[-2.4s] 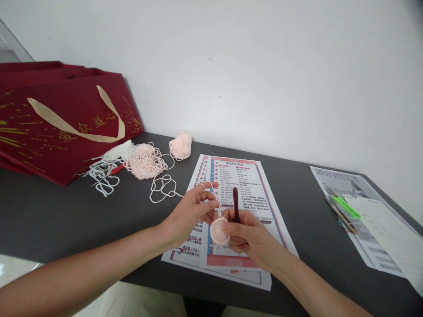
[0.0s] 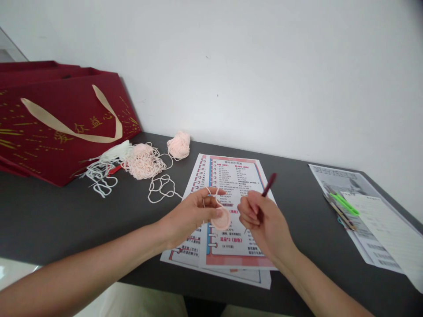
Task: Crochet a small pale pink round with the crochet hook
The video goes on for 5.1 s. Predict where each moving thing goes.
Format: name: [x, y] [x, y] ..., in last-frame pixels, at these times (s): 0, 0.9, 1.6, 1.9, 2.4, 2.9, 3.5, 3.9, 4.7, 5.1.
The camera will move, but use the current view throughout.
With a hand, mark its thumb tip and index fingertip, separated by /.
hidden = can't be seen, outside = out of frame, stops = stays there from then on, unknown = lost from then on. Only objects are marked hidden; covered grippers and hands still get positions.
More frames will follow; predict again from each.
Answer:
dark red crochet hook: [263, 195] [272, 214] [272, 215] [271, 215] [267, 214] [248, 205] [245, 204] [248, 209] [252, 211] [253, 210]
small pale pink crochet round: [221, 218] [213, 210] [213, 210] [213, 210] [211, 208] [217, 216] [219, 216] [221, 218] [238, 227] [231, 219]
left hand: [227, 212]/[226, 195] [220, 201]/[220, 189] [220, 201]/[220, 189] [220, 201]/[220, 189] [218, 197]/[218, 186] [226, 209]/[222, 193] [224, 209]/[221, 190] [226, 209]/[214, 176] [222, 209]/[214, 220] [222, 216]/[229, 183]
right hand: [248, 190]/[257, 214] [253, 200]/[245, 207] [252, 202]/[245, 208] [251, 202]/[243, 208] [244, 203]/[241, 207] [238, 198]/[236, 202] [237, 196]/[240, 202] [233, 200]/[228, 203] [236, 218]/[238, 213] [231, 212]/[232, 207]

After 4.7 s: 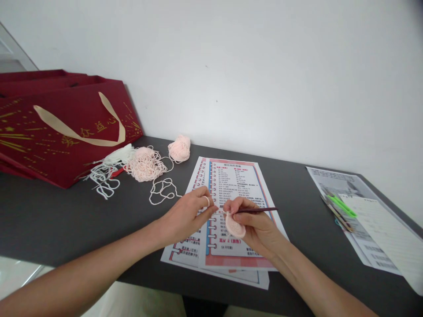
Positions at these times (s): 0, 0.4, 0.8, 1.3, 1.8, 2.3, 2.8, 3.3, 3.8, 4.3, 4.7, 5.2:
dark red crochet hook: [249, 210] [249, 210] [251, 212] [247, 207] [244, 204] [256, 205] [263, 218] [252, 216] [241, 238] [231, 245] [252, 225] [246, 239]
small pale pink crochet round: [235, 225] [229, 219] [219, 215] [218, 215] [218, 214] [214, 213] [213, 213] [211, 211] [212, 212] [215, 214] [211, 209] [209, 206]
left hand: [220, 209]/[212, 219] [220, 216]/[227, 185] [226, 210]/[221, 181] [222, 210]/[219, 182] [223, 210]/[220, 181] [222, 209]/[218, 183] [222, 209]/[217, 185] [217, 206]/[213, 208] [220, 207]/[213, 184] [222, 207]/[218, 191] [218, 201]/[216, 188] [212, 200]/[217, 180]
right hand: [233, 217]/[236, 212] [228, 212]/[230, 207] [232, 203]/[227, 204] [233, 203]/[235, 206] [234, 201]/[237, 207] [238, 201]/[243, 208] [235, 209]/[240, 216] [232, 209]/[235, 218] [226, 222]/[222, 227] [222, 223]/[217, 229] [232, 210]/[233, 217] [230, 220]/[228, 224]

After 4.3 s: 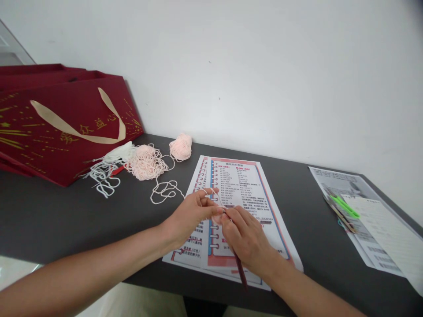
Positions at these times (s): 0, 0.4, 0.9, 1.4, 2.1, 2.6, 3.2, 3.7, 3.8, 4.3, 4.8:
dark red crochet hook: [235, 247] [256, 227] [251, 241] [260, 210] [252, 207] [257, 224] [256, 223] [265, 212] [267, 215] [268, 221] [260, 209]
small pale pink crochet round: [217, 215] [214, 209] [212, 206] [213, 207] [221, 212] [221, 214] [218, 211] [213, 209] [213, 210] [210, 215] [211, 216]
left hand: [226, 208]/[221, 191] [222, 201]/[219, 188] [215, 200]/[220, 180] [219, 202]/[216, 206] [229, 208]/[228, 191] [229, 210]/[225, 209] [226, 204]/[226, 192] [221, 205]/[224, 191] [221, 205]/[224, 191] [219, 212]/[226, 199] [219, 215]/[225, 204]
right hand: [226, 224]/[220, 230] [236, 211]/[237, 218] [234, 221]/[232, 225] [240, 206]/[244, 212] [239, 201]/[244, 209] [235, 213]/[237, 215] [235, 213]/[238, 215] [245, 207]/[249, 209] [244, 211]/[248, 212] [243, 218]/[247, 218] [244, 208]/[250, 209]

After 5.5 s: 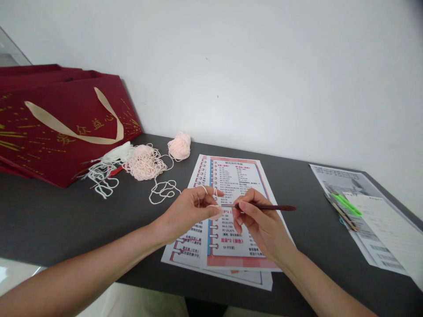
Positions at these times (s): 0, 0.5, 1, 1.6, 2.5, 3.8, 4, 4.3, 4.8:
dark red crochet hook: [257, 207] [266, 221] [246, 257] [244, 244] [255, 214] [253, 205] [253, 237] [239, 246] [261, 215]
left hand: [224, 209]/[223, 200] [220, 207]/[215, 210] [219, 204]/[220, 204] [226, 208]/[225, 200] [221, 200]/[206, 166] [226, 205]/[216, 171] [226, 208]/[213, 172] [226, 209]/[218, 177] [217, 204]/[218, 177]
right hand: [241, 203]/[245, 209] [240, 210]/[244, 219] [230, 230]/[225, 240] [231, 226]/[220, 226] [237, 205]/[238, 208] [238, 199]/[243, 207] [232, 218]/[232, 220] [230, 223]/[223, 224] [240, 209]/[241, 210]

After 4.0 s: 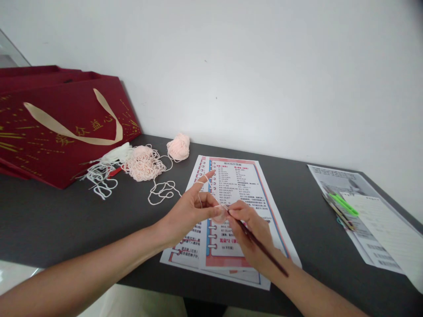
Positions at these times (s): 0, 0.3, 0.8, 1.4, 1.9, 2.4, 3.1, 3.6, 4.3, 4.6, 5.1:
dark red crochet hook: [251, 236] [237, 245] [259, 215] [265, 214] [258, 208] [253, 203] [261, 226] [244, 248] [239, 248] [272, 214] [280, 213]
small pale pink crochet round: [219, 214] [219, 215] [212, 210] [208, 218] [208, 226] [216, 213] [215, 210] [214, 207] [217, 208] [221, 195] [230, 188]
left hand: [224, 208]/[211, 172] [225, 209]/[216, 177] [215, 204]/[217, 177] [211, 213]/[222, 187] [212, 221]/[226, 198] [221, 210]/[221, 181] [220, 205]/[219, 185] [217, 202]/[216, 188] [223, 203]/[219, 180] [227, 192]/[228, 190] [236, 184]/[234, 187]
right hand: [230, 217]/[231, 219] [228, 222]/[221, 223] [238, 209]/[239, 209] [240, 214]/[244, 213] [244, 211]/[248, 211] [240, 199]/[243, 203] [238, 214]/[239, 218] [228, 228]/[223, 234] [227, 223]/[222, 229] [249, 203]/[252, 211] [257, 202]/[256, 203]

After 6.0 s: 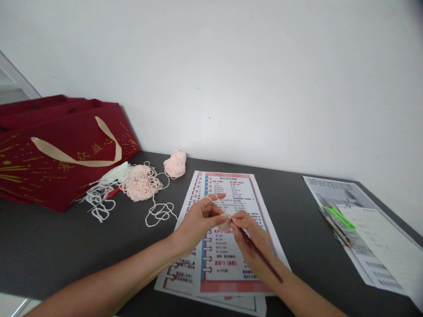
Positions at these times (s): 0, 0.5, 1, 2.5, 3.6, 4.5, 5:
dark red crochet hook: [251, 242] [256, 225] [260, 230] [263, 230] [239, 263] [249, 262] [254, 238]
small pale pink crochet round: [224, 223] [222, 221] [217, 220] [209, 233] [218, 231] [222, 232] [220, 228]
left hand: [230, 217]/[226, 195] [225, 215]/[225, 195] [224, 214]/[223, 195] [218, 232]/[228, 214] [227, 225]/[225, 218] [229, 227]/[226, 202] [226, 223]/[223, 199]
right hand: [234, 227]/[231, 230] [239, 218]/[240, 220] [239, 222]/[240, 223] [243, 232]/[246, 230] [227, 239]/[222, 248] [233, 237]/[229, 241] [235, 225]/[236, 228]

